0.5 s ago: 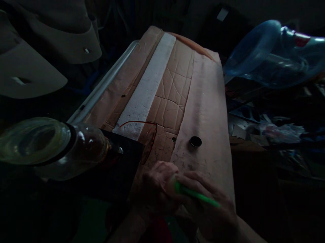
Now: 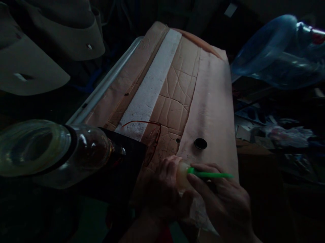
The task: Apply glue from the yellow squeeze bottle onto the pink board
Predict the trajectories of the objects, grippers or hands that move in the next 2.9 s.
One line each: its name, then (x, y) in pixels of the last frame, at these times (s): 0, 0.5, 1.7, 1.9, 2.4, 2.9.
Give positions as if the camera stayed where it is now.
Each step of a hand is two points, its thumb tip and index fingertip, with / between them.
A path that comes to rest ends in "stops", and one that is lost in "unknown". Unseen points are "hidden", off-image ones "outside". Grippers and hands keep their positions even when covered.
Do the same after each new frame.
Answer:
yellow squeeze bottle: (180, 175) (176, 186) (183, 174) stops
green nozzle cap: (207, 174) (207, 225) (199, 169) (210, 170) (253, 158) (212, 143)
left hand: (194, 184)/(183, 158) (184, 194)/(191, 182) unknown
right hand: (193, 175)/(190, 170) (198, 197)/(185, 197) (193, 173)/(187, 174) (201, 170)/(193, 165) (240, 159)/(238, 153) (209, 142)/(208, 140)

